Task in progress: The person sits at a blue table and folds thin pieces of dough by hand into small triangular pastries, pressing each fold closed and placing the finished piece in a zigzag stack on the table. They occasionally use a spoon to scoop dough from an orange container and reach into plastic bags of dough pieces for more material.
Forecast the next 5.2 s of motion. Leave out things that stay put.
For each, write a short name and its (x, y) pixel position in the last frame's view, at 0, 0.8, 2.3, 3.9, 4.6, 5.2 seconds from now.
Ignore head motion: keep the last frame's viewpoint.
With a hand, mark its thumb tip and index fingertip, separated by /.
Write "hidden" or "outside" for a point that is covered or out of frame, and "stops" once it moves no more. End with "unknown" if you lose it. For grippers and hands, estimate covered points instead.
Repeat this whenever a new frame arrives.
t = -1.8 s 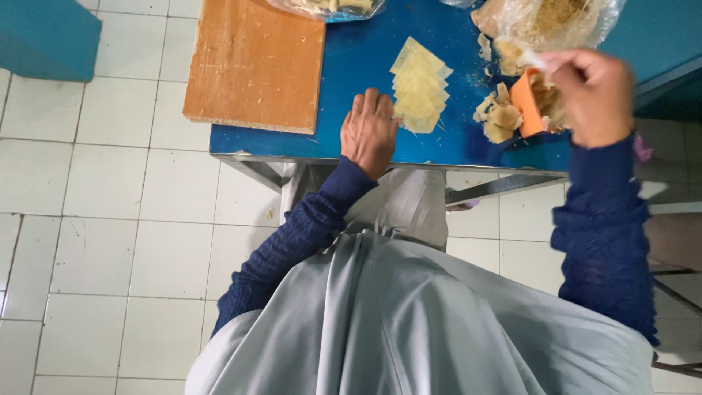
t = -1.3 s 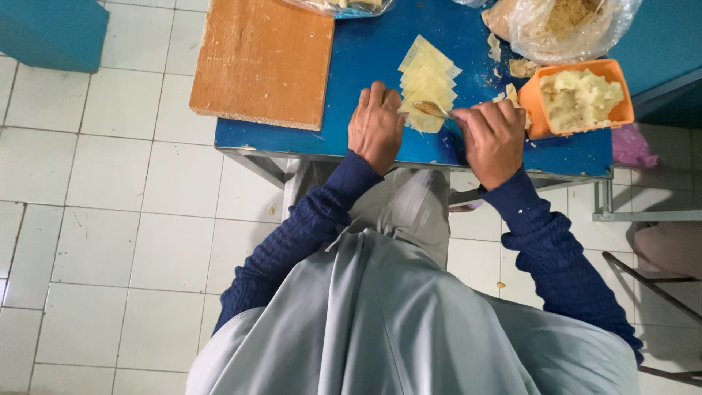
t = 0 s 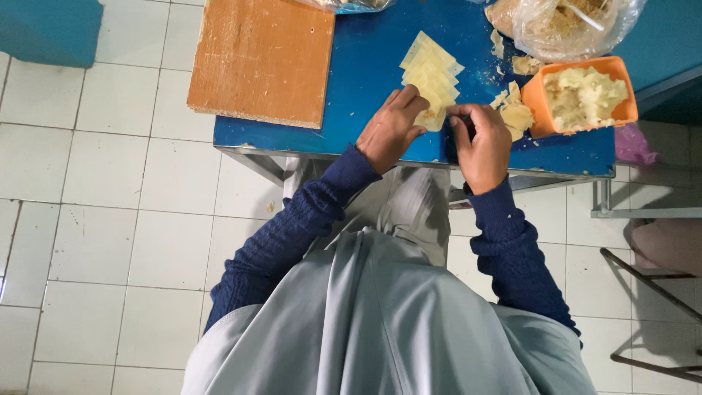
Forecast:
left hand: (423, 134)/(428, 106) (420, 104)/(419, 94) (425, 103)/(422, 92) (420, 133)/(427, 112) (416, 132)/(422, 111) (412, 126)/(417, 108)
right hand: (455, 118)/(453, 112) (439, 106)/(442, 101) (431, 103)/(436, 95) unknown

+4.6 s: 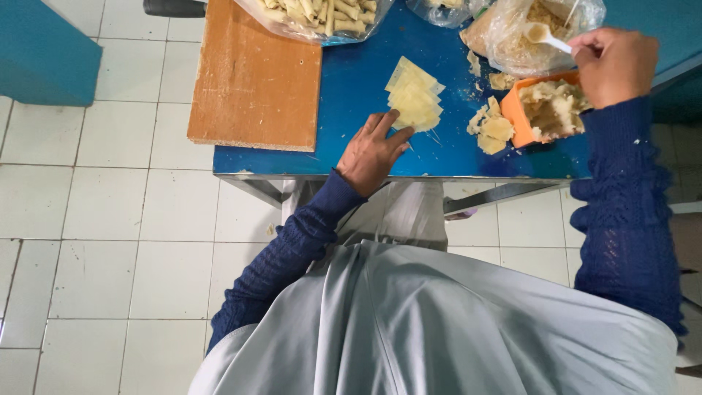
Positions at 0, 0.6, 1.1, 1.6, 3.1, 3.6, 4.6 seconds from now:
white plastic spoon: (547, 38) (553, 43) (433, 112) (434, 115) (541, 41) stops
left hand: (406, 148)/(411, 128) (402, 142)/(406, 126) (399, 123)/(386, 110) (401, 119)/(393, 112) (400, 120)/(404, 96) (417, 133)/(411, 107) (402, 112)/(409, 110)
right hand: (582, 50)/(574, 44) (585, 65)/(578, 54) (465, 120)/(458, 116) (467, 117)/(459, 114) (440, 116)/(440, 111) (435, 124)/(431, 117) (428, 114)/(423, 109)

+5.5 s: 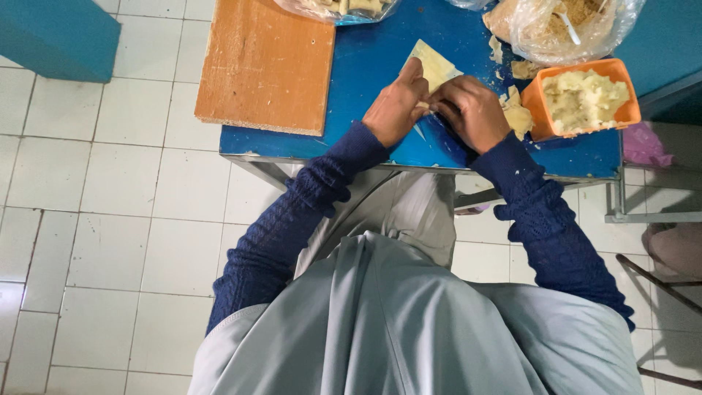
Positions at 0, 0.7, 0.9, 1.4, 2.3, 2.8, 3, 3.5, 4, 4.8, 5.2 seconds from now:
white plastic spoon: (570, 30) (570, 30) (570, 30) (570, 30) (570, 30) (570, 30) (570, 30) (570, 30) (570, 27) (569, 22) (586, 13)
fanned stack of thin dough wrappers: (433, 64) (433, 64) (433, 64) (433, 64) (433, 64) (433, 64) (433, 64) (433, 64) (433, 64) (433, 64) (443, 75)
thin yellow dough wrapper: (424, 104) (427, 103) (427, 101) (428, 97) (438, 85) (432, 89) (426, 78) (439, 63) hidden hidden hidden
left hand: (427, 107)/(422, 100) (422, 97)/(418, 91) (421, 91)/(418, 89) (424, 94)/(421, 88) (425, 109)/(434, 88) (414, 119)/(420, 109) (416, 124)/(422, 111) (422, 132)/(429, 113) (421, 125)/(427, 108) (407, 69)/(404, 59) (420, 71)/(425, 50)
right hand: (434, 105)/(437, 98) (433, 99)/(437, 93) (433, 102)/(435, 92) (440, 99)/(434, 89) (461, 96)/(440, 63) (450, 99)/(433, 83) (450, 88)/(431, 68) (442, 62)/(435, 32) unknown

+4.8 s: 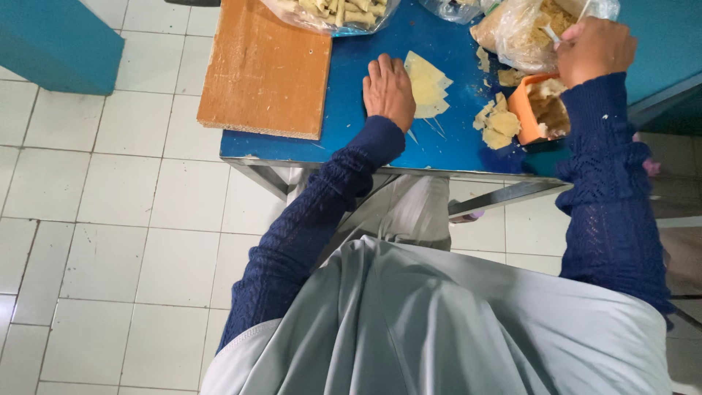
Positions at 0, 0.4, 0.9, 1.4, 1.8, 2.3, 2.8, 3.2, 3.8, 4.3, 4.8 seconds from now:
white plastic spoon: (552, 35) (567, 26) (551, 43) (559, 43) (434, 128) (418, 143) (547, 53) (547, 38) stops
fanned stack of thin dough wrappers: (426, 79) (434, 83) (439, 106) (408, 118) (393, 114) stops
thin yellow dough wrapper: (428, 99) (432, 103) (437, 124) (407, 137) stops
left hand: (400, 80)/(398, 69) (413, 81)/(418, 61) (430, 87)/(424, 81) (392, 113)/(394, 89) (382, 116)/(374, 97) (382, 143)/(373, 140) (385, 142)/(384, 138) (383, 145)/(383, 130) (386, 146)/(390, 127) (401, 163)/(398, 140) (398, 135)/(396, 133)
right hand: (566, 39)/(566, 39) (594, 30)/(589, 32) (583, 60)/(576, 54) (595, 74)/(586, 66) (471, 140)/(464, 136) (458, 150)/(450, 144) (577, 93)/(572, 92) (481, 111)/(476, 108) (427, 142)/(424, 138) (417, 147)/(419, 142) (413, 136)/(409, 133)

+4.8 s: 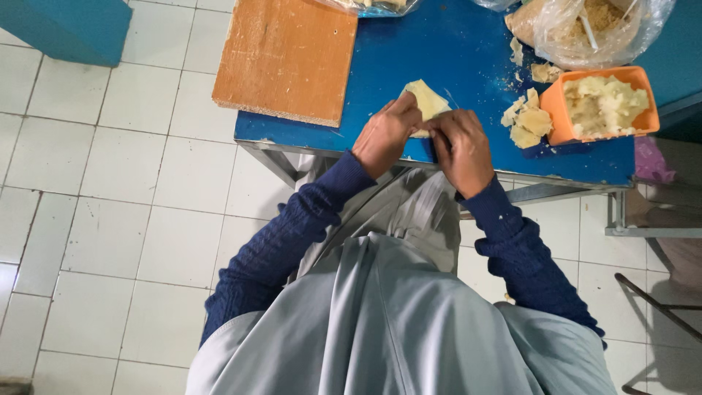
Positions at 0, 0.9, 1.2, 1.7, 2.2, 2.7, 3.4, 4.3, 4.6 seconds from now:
white plastic spoon: (589, 33) (589, 33) (589, 33) (589, 33) (586, 30) (584, 27) (594, 39) (612, 43) (502, 88)
thin yellow dough wrapper: (422, 131) (420, 123) (418, 111) (419, 98) hidden hidden hidden hidden hidden
left hand: (418, 127)/(416, 125) (415, 122)/(412, 116) (406, 144)/(413, 126) (413, 151)/(415, 131) (409, 149)/(413, 130) (405, 149)/(410, 130) (405, 148)/(410, 131) (403, 127)/(388, 115) (403, 126)/(392, 118)
right hand: (433, 129)/(429, 125) (433, 136)/(427, 122) (441, 122)/(425, 96) (424, 101)/(422, 55) outside (593, 34)/(605, 42) (628, 53)/(619, 54) (645, 76)/(642, 70) (544, 109)/(543, 107)

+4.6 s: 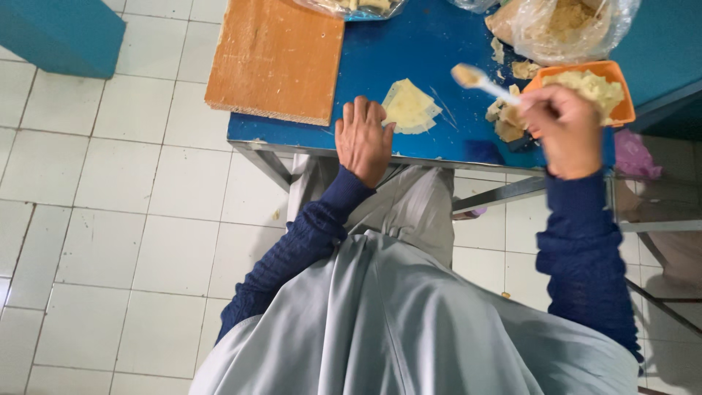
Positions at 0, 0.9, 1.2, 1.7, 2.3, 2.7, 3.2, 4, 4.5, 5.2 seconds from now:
white plastic spoon: (486, 86) (447, 117) (595, 23) (565, 30) stops
thin yellow dough wrapper: (411, 114) (411, 114) (411, 114) (411, 114) (412, 118) (410, 120) (411, 113) (409, 118) (410, 111) (403, 97)
left hand: (393, 126)/(381, 118) (386, 124)/(380, 119) (387, 125)/(386, 117) (390, 130)/(395, 116) (400, 119)/(398, 114) (409, 138)/(402, 115) (398, 112)/(405, 108) (407, 119)/(403, 115) (402, 107)/(400, 107) (392, 137)/(402, 118)
right hand: (528, 106)/(527, 103) (491, 125)/(493, 127) (627, 57)/(616, 56) (435, 126)/(442, 122) (430, 123)/(432, 119) (426, 127)/(425, 123) (420, 108)/(424, 105) (414, 121)/(418, 113) (413, 116)/(416, 106) (427, 105)/(407, 81)

